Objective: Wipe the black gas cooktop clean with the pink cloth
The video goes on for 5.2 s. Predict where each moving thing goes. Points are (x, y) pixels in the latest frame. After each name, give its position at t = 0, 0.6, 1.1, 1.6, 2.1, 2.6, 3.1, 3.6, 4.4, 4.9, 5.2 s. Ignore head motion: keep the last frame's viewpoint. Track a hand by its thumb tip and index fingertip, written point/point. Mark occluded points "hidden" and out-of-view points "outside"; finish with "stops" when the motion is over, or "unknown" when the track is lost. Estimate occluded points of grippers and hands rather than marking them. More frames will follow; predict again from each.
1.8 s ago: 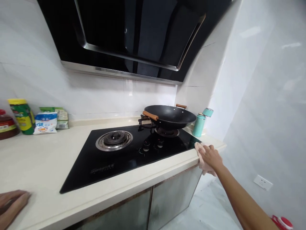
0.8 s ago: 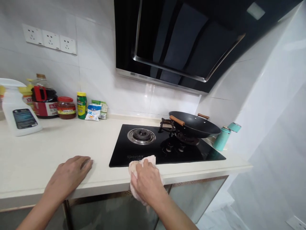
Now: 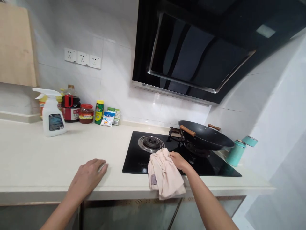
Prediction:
left hand: (106, 165)/(105, 165) (106, 165)/(105, 165) (108, 165)/(106, 164) (109, 167)/(107, 164) (109, 167)/(106, 164) (108, 167)/(106, 164) (107, 167)/(106, 164) (108, 168)/(107, 165) (139, 173)/(139, 166) stops
right hand: (168, 155)/(166, 160) (153, 165)/(152, 158) (154, 164)/(153, 158) (155, 165)/(154, 158) (155, 165)/(154, 159) (155, 165)/(154, 159) (156, 165)/(154, 159) (164, 171)/(162, 164) (169, 167)/(164, 164) (172, 166)/(165, 165) (165, 169)/(158, 168)

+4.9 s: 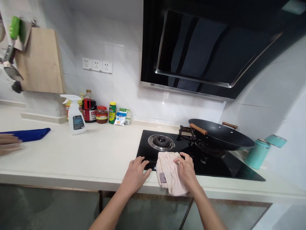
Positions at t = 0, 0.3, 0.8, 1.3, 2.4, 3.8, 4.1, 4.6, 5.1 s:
pink cloth: (171, 173) (171, 173) (172, 173) (172, 173) (173, 174) (177, 173) (175, 171) (175, 154) (180, 141)
left hand: (149, 168)/(149, 162) (149, 168)/(149, 162) (149, 168)/(149, 162) (149, 169)/(149, 162) (149, 169)/(149, 162) (175, 170)/(173, 160) (183, 170)/(182, 160) (183, 149)/(186, 149) (189, 139)/(185, 137)
right hand: (181, 164)/(175, 162) (174, 166)/(168, 164) (176, 168)/(169, 166) (176, 168)/(169, 165) (168, 163)/(161, 164) (215, 167)/(209, 164) (223, 170)/(219, 168) (220, 168)/(219, 166) (223, 167)/(220, 167)

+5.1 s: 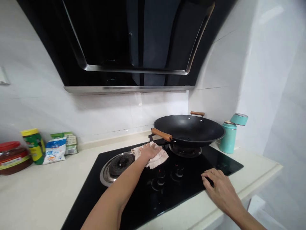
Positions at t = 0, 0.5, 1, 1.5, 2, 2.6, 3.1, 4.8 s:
pink cloth: (152, 155) (162, 160) (143, 176) (142, 223) (183, 219) outside outside hidden
left hand: (160, 148)/(156, 146) (175, 159)/(173, 152) (152, 173)/(155, 168) (154, 214)/(160, 206) outside/(207, 206) outside outside unknown
right hand: (203, 178)/(201, 177) (207, 176)/(204, 178) (208, 176)/(204, 176) (207, 176)/(205, 176) (206, 178)/(206, 176) (207, 178)/(205, 175) (207, 180)/(204, 175) (208, 184)/(206, 184)

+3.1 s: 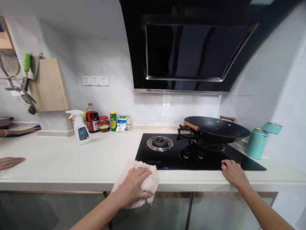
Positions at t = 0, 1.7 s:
right hand: (223, 165)/(222, 162) (224, 168)/(223, 170)

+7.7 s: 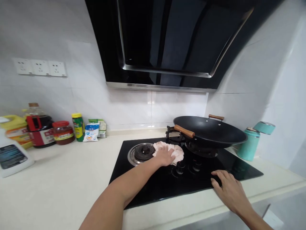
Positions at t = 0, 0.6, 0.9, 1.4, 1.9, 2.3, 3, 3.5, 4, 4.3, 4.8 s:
pink cloth: (169, 153) (154, 181) (126, 194) (119, 160) (123, 144) (119, 154) (146, 210) (211, 214) (166, 227) outside outside
left hand: (176, 156)/(173, 150) (163, 187)/(162, 174) (132, 199)/(133, 182) (127, 157)/(125, 152) (132, 141)/(128, 139) (128, 154)/(126, 150) (162, 221)/(159, 201) outside/(223, 198) outside/(177, 213) outside/(80, 229) outside
right hand: (213, 179)/(212, 175) (213, 180)/(211, 175) (213, 182)/(210, 176) (214, 186)/(211, 181) (216, 184)/(213, 176) (213, 182)/(211, 174) (213, 181)/(210, 174) (218, 174)/(211, 172) (214, 180)/(211, 174) (212, 182)/(211, 174) (212, 183)/(211, 174)

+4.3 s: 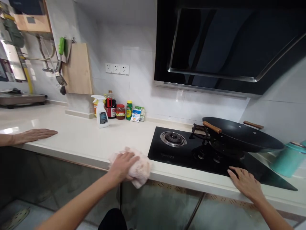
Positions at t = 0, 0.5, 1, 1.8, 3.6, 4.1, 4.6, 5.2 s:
pink cloth: (133, 167) (113, 163) (171, 175) (183, 158) hidden (228, 158) (231, 160) (232, 168)
left hand: (132, 179)/(138, 159) (115, 172)/(118, 155) (177, 193)/(176, 167) (187, 154)/(184, 151) unknown
right hand: (230, 171)/(230, 168) (229, 172)/(230, 168) (229, 170)/(229, 167) (228, 169)/(228, 165) (231, 167)/(230, 163) (241, 166)/(244, 162) (263, 167)/(251, 162) (233, 167)/(233, 163)

